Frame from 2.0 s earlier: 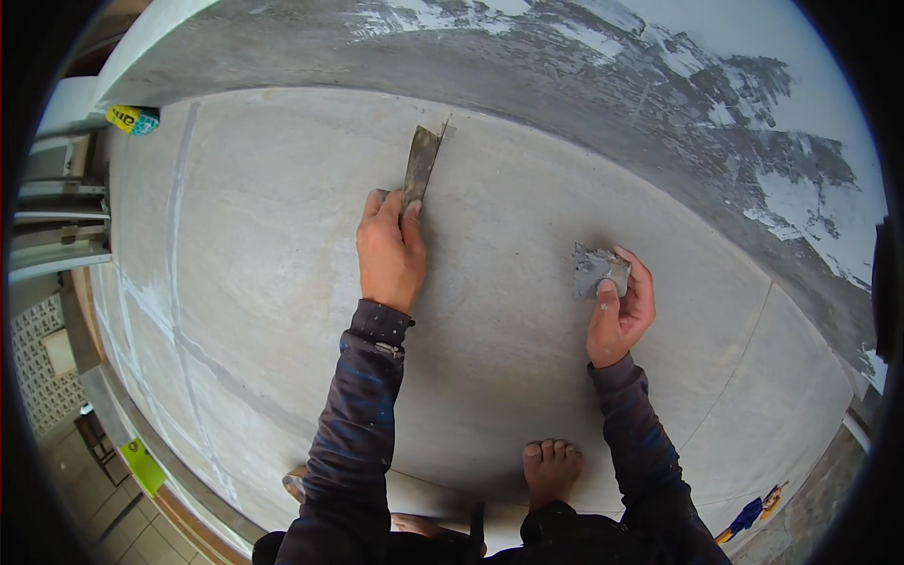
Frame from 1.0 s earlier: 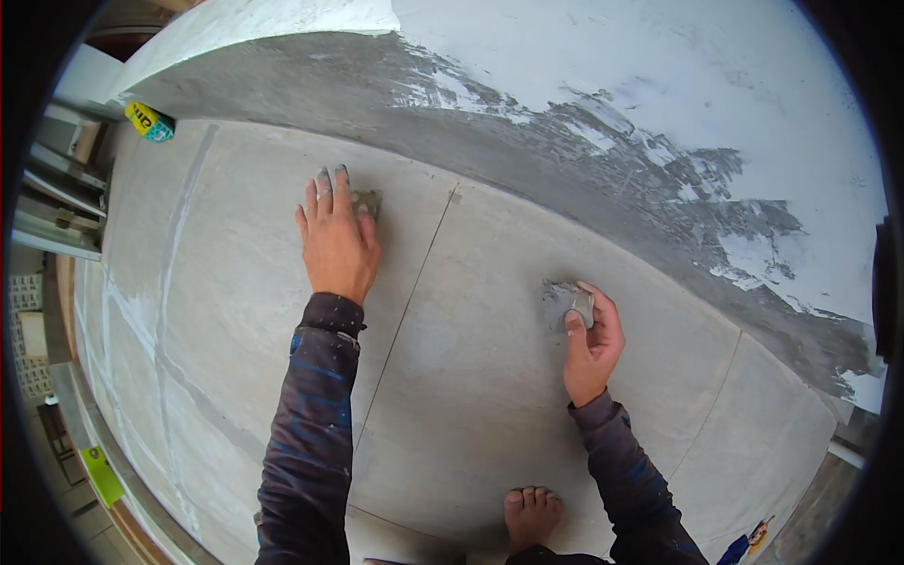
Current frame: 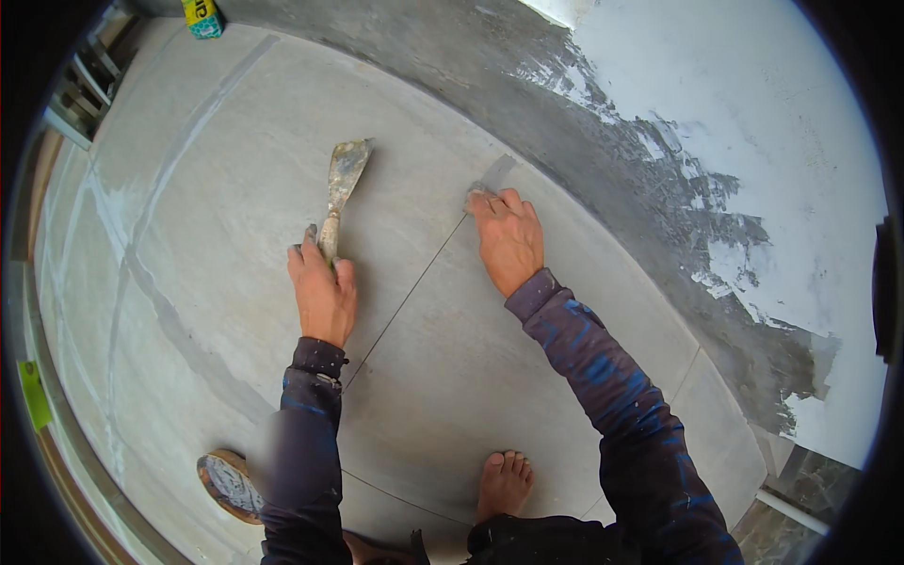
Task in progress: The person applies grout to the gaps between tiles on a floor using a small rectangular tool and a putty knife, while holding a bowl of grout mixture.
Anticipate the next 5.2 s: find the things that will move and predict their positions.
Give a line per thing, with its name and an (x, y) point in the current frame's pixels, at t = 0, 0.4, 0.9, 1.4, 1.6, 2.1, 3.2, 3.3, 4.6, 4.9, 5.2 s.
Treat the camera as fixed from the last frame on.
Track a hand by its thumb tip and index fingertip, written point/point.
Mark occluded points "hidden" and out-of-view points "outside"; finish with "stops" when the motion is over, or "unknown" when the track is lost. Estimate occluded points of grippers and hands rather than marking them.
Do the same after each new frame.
metal putty knife with worn green handle: (338, 202) (201, 356) (216, 405) (216, 383) (209, 397) (174, 513) (193, 510) (207, 514) (206, 532) (221, 538) (209, 558)
small rectangular grout spreader: (479, 198) (467, 226) (467, 237) (423, 213) (357, 286) (342, 338) (327, 385) (356, 415) (300, 483) (310, 496) (290, 511)
left hand: (334, 264)/(309, 233) (213, 407)/(219, 386) (223, 448)/(230, 427) (224, 427)/(228, 403) (222, 444)/(221, 416) (200, 543)/(195, 518) (219, 537)/(214, 516) (228, 538)/(224, 518) (228, 553)/(224, 531) (241, 556)/(238, 534) outside/(226, 553)
right hand: (480, 218)/(476, 202) (476, 255)/(469, 232) (476, 257)/(467, 240) (437, 226)/(424, 211) (371, 305)/(359, 290) (363, 360)/(340, 345) (353, 396)/(325, 386) (374, 412)/(348, 404) (315, 484)/(293, 478) (323, 492)/(303, 488) (308, 511)/(286, 507)

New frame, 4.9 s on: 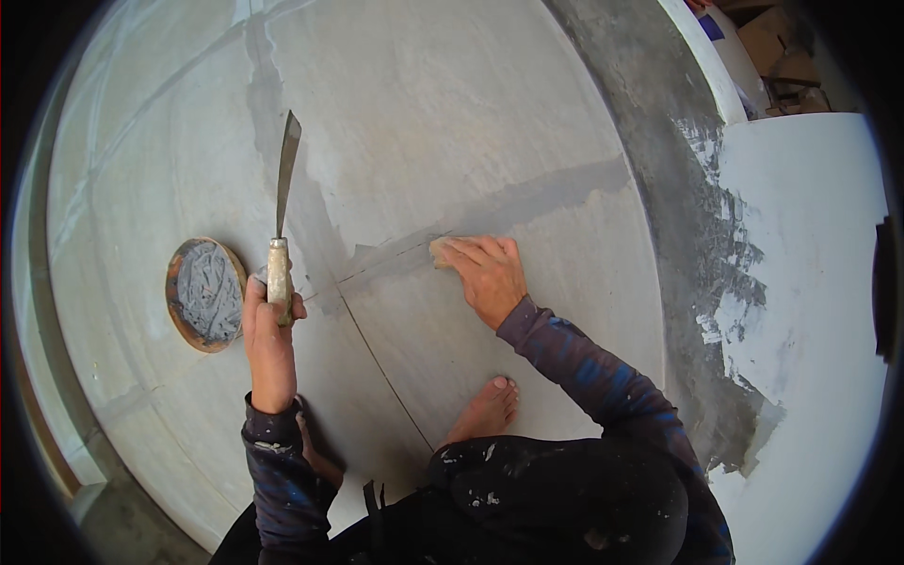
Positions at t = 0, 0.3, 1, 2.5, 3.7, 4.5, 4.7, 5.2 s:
metal putty knife with worn green handle: (280, 230) (235, 246) (180, 228) (126, 278) (150, 254) (137, 265) (132, 254) (68, 349)
small rectangular grout spreader: (442, 251) (413, 253) (366, 213) (477, 196) (507, 155) (555, 165) (404, 216) (239, 326)
left hand: (272, 292)/(289, 257) (234, 315)/(249, 273) (185, 310)/(201, 274) (136, 339)/(143, 296) (151, 304)/(163, 278) (143, 316)/(150, 283) (136, 306)/(145, 275) (93, 404)/(95, 369)
right hand: (466, 251)/(447, 234) (443, 261)/(421, 241) (388, 262)/(364, 241) (478, 206)/(486, 190) (511, 162)/(517, 146) (563, 173)/(570, 159) (416, 230)/(412, 209) (260, 342)/(233, 329)

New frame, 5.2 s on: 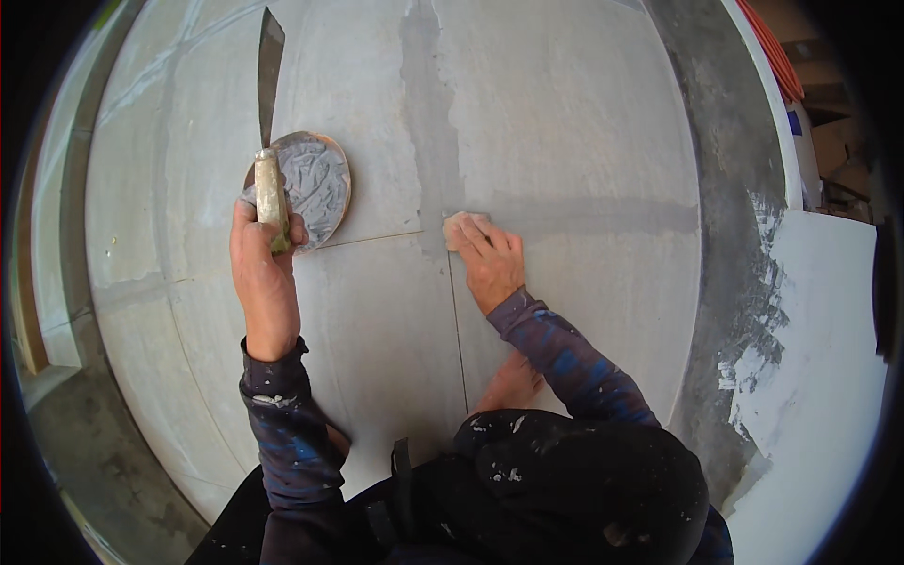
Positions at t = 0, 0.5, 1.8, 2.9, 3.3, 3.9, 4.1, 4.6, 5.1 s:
metal putty knife with worn green handle: (266, 141) (253, 210) (213, 231) (170, 427) (170, 359) (158, 301) (159, 290) (187, 269) (236, 258)
small rectangular grout spreader: (463, 229) (441, 251) (452, 216) (276, 308) (229, 304) (198, 194) (198, 176) (200, 161) (201, 158)
round brown bowl of grout: (301, 191) (301, 191) (301, 191) (242, 383) (234, 391) stops
left hand: (264, 222)/(283, 188) (259, 263)/(271, 240) (234, 240)/(236, 251) (193, 431)/(188, 433) (169, 367)/(179, 355) (159, 299)/(168, 293) (159, 289)/(169, 283) (188, 266)/(198, 261) (236, 260)/(247, 258)
right hand: (475, 250)/(460, 229) (455, 277)/(434, 258) (456, 237)/(455, 217) (280, 316)/(280, 296) (227, 308)/(229, 291) (198, 199)/(199, 184) (200, 181)/(200, 168) (201, 165)/(202, 153) (204, 163)/(204, 150)

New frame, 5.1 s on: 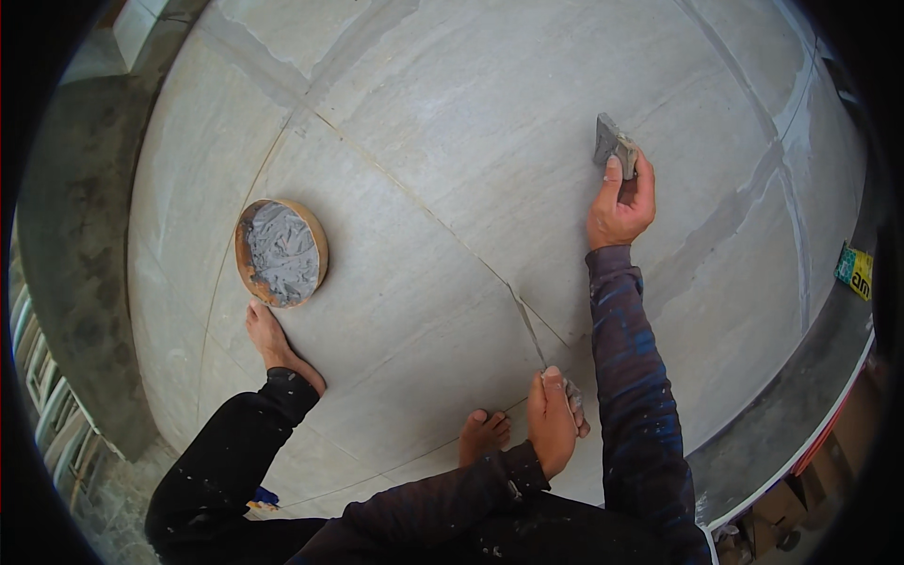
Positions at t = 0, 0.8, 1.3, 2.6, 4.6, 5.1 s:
metal putty knife with worn green handle: (541, 355) (171, 341) (161, 333) (187, 325) (188, 328) (191, 315)
small rectangular grout spreader: (614, 145) (252, 186) (246, 234) (190, 309) (267, 270) (225, 207)
left hand: (546, 369)/(561, 391) (180, 333)/(185, 332) (169, 326)/(174, 330) (204, 333)/(200, 327) (206, 337)/(202, 335) (210, 321)/(208, 317)
right hand: (613, 161)/(627, 145) (262, 203)/(253, 181) (255, 241)/(245, 229) (193, 309)/(190, 300) (283, 276)/(262, 266) (230, 204)/(228, 203)

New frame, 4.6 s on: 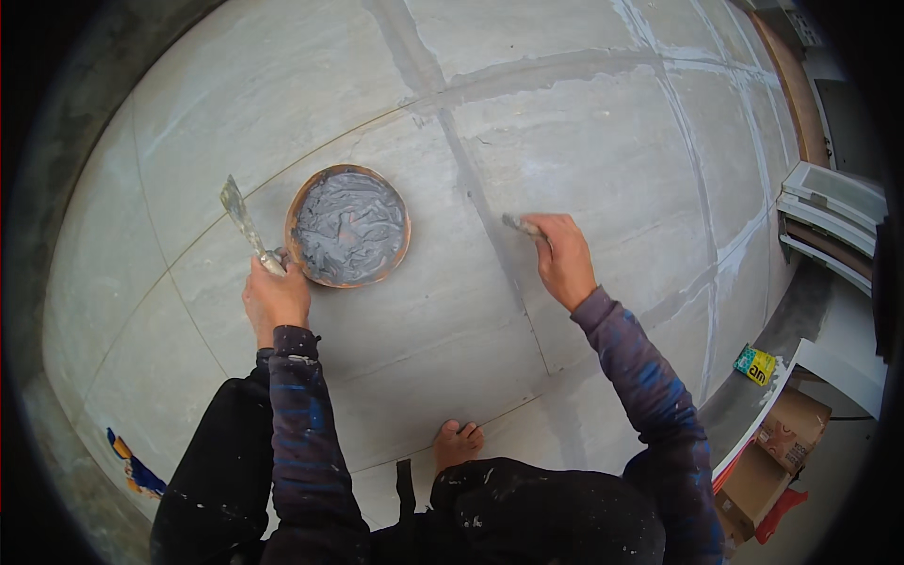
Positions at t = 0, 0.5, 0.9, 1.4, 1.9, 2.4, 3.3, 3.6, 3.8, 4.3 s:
metal putty knife with worn green handle: (256, 242) (260, 226) (279, 230) (308, 228) (302, 219) (354, 226) (397, 216) (386, 240) (408, 229) (389, 249)
small rectangular grout spreader: (521, 226) (468, 139) (558, 300) (567, 301) (577, 309) (613, 339) (651, 341) (631, 359) (640, 364) (614, 391)
left hand: (287, 263)/(275, 258) (295, 245)/(285, 239) (318, 257)/(306, 247) (343, 254)/(331, 247) (345, 245)/(331, 236) (390, 255)/(377, 245) (429, 245)/(424, 243) (418, 260)/(413, 255) (433, 261)/(431, 257) (422, 267)/(416, 266)
right hand: (542, 239)/(526, 221) (487, 144)/(472, 138) (574, 314)/(561, 301) (567, 316)/(567, 302) (581, 323)/(582, 303) (610, 352)/(620, 326) (641, 360)/(650, 342) (628, 373)/(637, 356) (634, 382)/(643, 366) (614, 399)/(621, 384)

